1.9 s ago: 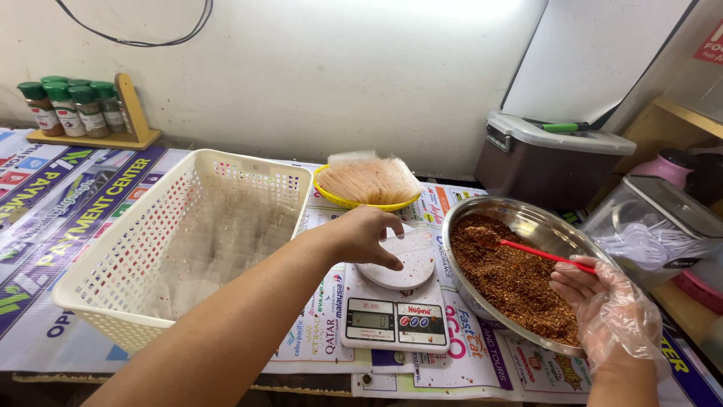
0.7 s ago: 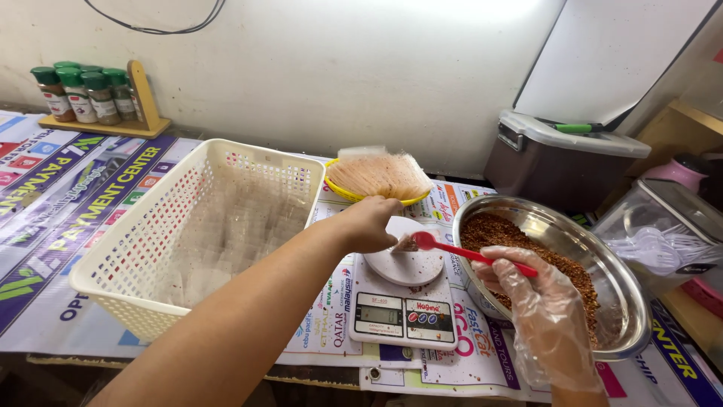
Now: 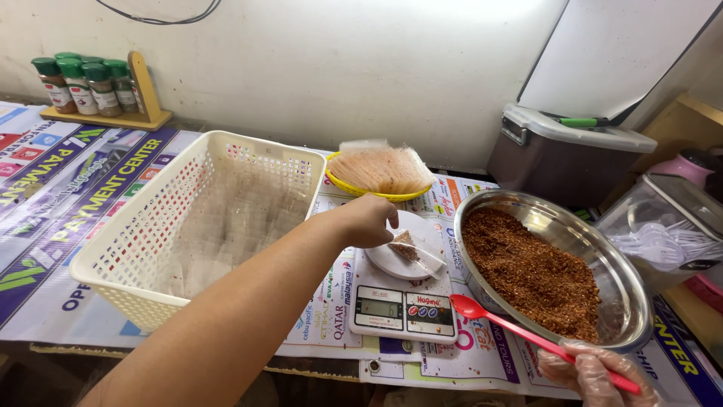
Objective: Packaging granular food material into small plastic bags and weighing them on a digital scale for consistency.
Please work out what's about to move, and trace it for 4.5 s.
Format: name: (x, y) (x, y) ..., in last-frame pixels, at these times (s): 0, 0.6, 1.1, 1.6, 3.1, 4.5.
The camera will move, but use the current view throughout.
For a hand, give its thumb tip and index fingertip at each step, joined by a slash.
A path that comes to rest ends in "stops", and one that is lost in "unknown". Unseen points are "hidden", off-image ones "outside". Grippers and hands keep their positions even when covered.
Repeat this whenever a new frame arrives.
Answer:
red plastic spoon: (540, 341) (494, 299) (465, 273) (485, 266) (525, 251) (524, 253)
small clear plastic bag: (413, 252) (416, 253) (409, 252) (409, 244) (405, 221) (401, 228)
left hand: (390, 237)/(395, 230) (390, 243)/(410, 243) (389, 247)/(401, 243) (397, 265)/(415, 236) (398, 218)/(402, 217) (404, 217)/(402, 219)
right hand: (582, 357)/(568, 344) (525, 319)/(519, 308) (492, 282)/(483, 275) (530, 279)/(515, 271) (541, 263)/(535, 251) (543, 266)/(535, 254)

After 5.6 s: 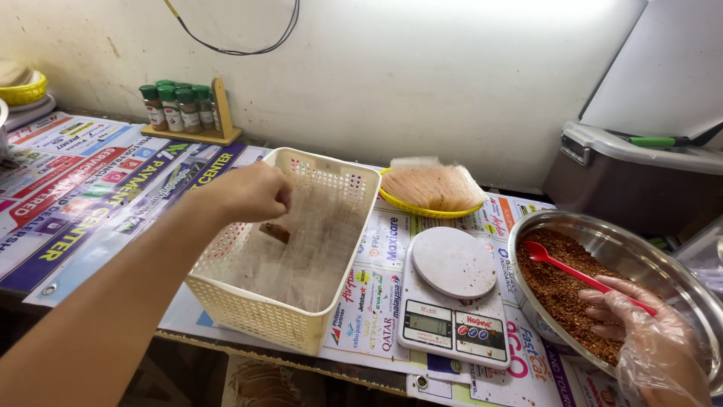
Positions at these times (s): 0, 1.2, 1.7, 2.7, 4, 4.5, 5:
red plastic spoon: (585, 279) (585, 279) (581, 277) (596, 290) stops
left hand: (271, 205)/(282, 217) (287, 217)/(273, 216) (289, 223)/(282, 223) (287, 224)/(289, 225) (291, 234)/(296, 217) (297, 228)/(297, 207) (420, 291)/(419, 263)

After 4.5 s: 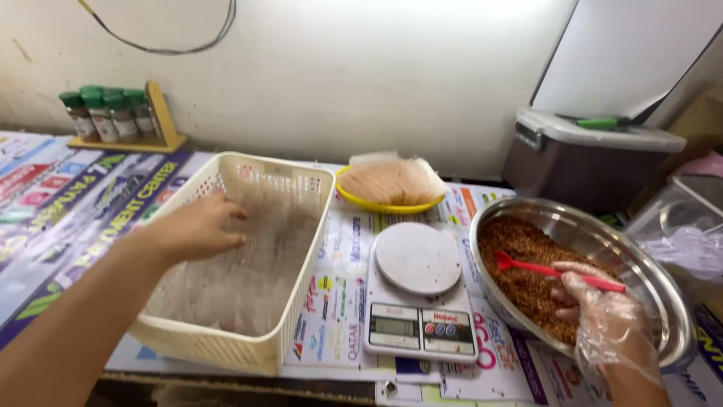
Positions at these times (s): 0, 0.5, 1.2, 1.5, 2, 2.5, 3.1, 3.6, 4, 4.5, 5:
red plastic spoon: (557, 272) (558, 275) (557, 240) (525, 243) (518, 255) (533, 239) (516, 251) (515, 259) stops
left hand: (247, 241)/(246, 217) (373, 303)/(371, 271) (438, 312)/(416, 281) (369, 226)/(375, 228) (380, 208)/(383, 201) (419, 196)/(405, 200) (453, 284)/(463, 285) (402, 228)/(401, 235) (410, 200)/(409, 201) (379, 210)/(385, 203) (364, 211)/(374, 206)
right hand: (565, 280)/(560, 269) (568, 282)/(563, 272) (563, 242)/(546, 236) (526, 238)/(513, 237) (505, 253)/(508, 244) (517, 248)/(511, 242) (503, 253)/(498, 248) (503, 256)/(498, 257) (502, 260)/(500, 260) (503, 258)/(503, 259) (500, 258)/(504, 267)

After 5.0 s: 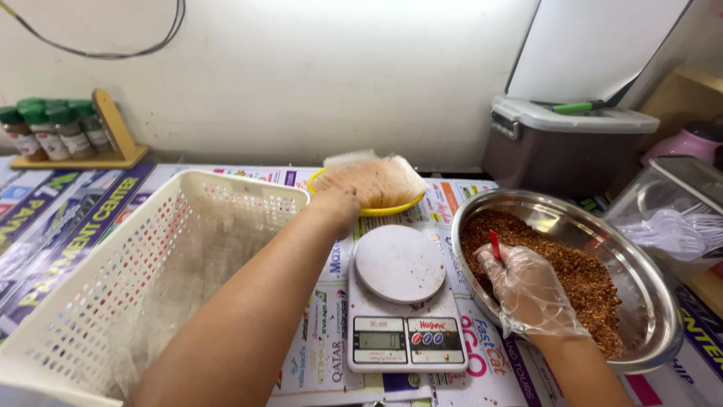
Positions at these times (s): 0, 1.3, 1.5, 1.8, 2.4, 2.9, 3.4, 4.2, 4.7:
red plastic spoon: (496, 250) (492, 249) (491, 245) (492, 249) (495, 248) (524, 237) (547, 255) (553, 238) (520, 251)
small clear plastic bag: hidden hidden hidden hidden (376, 173) (408, 209) (388, 208) (410, 237) (413, 238)
left hand: (341, 212)/(352, 205) (363, 198)/(369, 201) (365, 202)/(371, 205) (345, 203)/(353, 200) (340, 187)/(359, 164) (412, 213)/(409, 206) (386, 194)/(393, 199) (402, 222)/(412, 223) (398, 224)/(415, 218)
right hand: (483, 252)/(488, 260) (484, 252)/(486, 251) (481, 251)/(487, 255) (483, 253)/(488, 251) (482, 252)/(484, 251) (500, 232)/(501, 239) (533, 256)/(527, 245) (562, 248)/(552, 238) (532, 247)/(516, 242)

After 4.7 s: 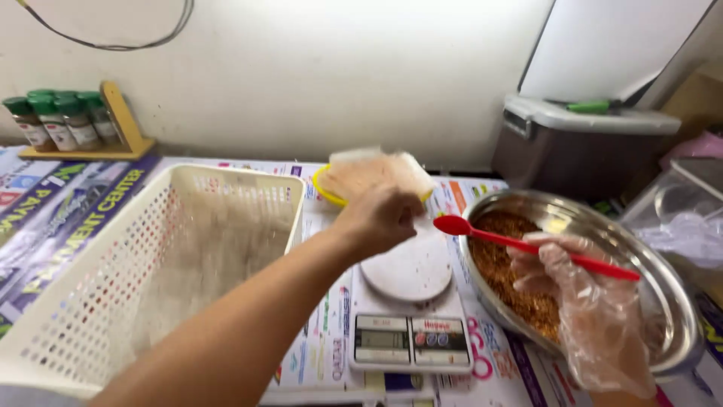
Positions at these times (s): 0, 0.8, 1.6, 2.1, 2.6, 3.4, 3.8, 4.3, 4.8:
red plastic spoon: (533, 249) (498, 238) (498, 249) (578, 234) (557, 243) (584, 236) (548, 240) (490, 225) (503, 222)
small clear plastic bag: (420, 232) (431, 241) (440, 254) (422, 228) (419, 225) (425, 225) (428, 236) (427, 228) (415, 242)
left hand: (405, 217)/(422, 212) (431, 272)/(451, 201) (428, 271)/(429, 239) (401, 243)/(400, 222) (396, 246)/(404, 220) (405, 246)/(419, 210) (407, 256)/(419, 225) (410, 248)/(420, 232) (403, 247)/(402, 239)
right hand: (547, 245)/(529, 238) (509, 236)/(495, 231) (526, 238)/(502, 237) (616, 229)/(584, 231) (575, 231)/(560, 239) (633, 236)/(608, 241) (596, 231)/(570, 237) (509, 223)/(500, 214) (527, 218)/(514, 217)

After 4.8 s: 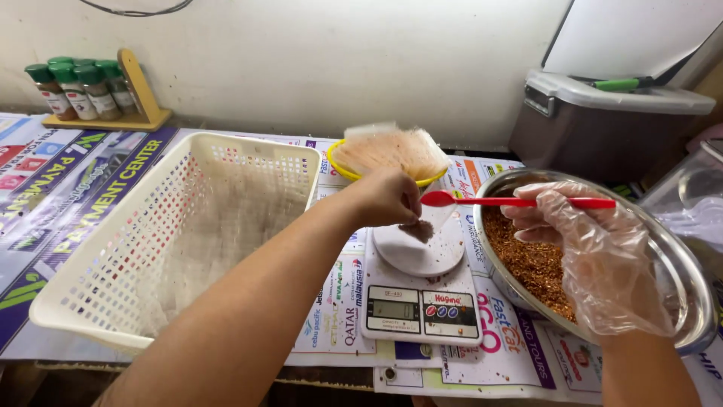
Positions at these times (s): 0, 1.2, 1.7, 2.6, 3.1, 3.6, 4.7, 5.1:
red plastic spoon: (517, 202) (571, 241) (570, 247) (591, 233) (585, 289) (495, 248) (574, 233) (579, 234)
small clear plastic bag: (427, 223) (409, 205) (429, 245) (423, 238) (428, 236) (425, 231) (393, 220) (425, 186)
left hand: (416, 228)/(415, 220) (406, 190)/(406, 195) (454, 222)/(424, 227) (405, 221)/(408, 217) (416, 238)/(421, 221) (415, 248)/(422, 224) (426, 201)/(408, 197) (410, 168)/(438, 131)
right hand: (542, 198)/(529, 198) (582, 237)/(569, 235) (577, 239)/(570, 234) (607, 235)/(597, 227) (638, 298)/(625, 293) (523, 258)/(511, 250) (588, 228)/(580, 225) (589, 225)/(580, 224)

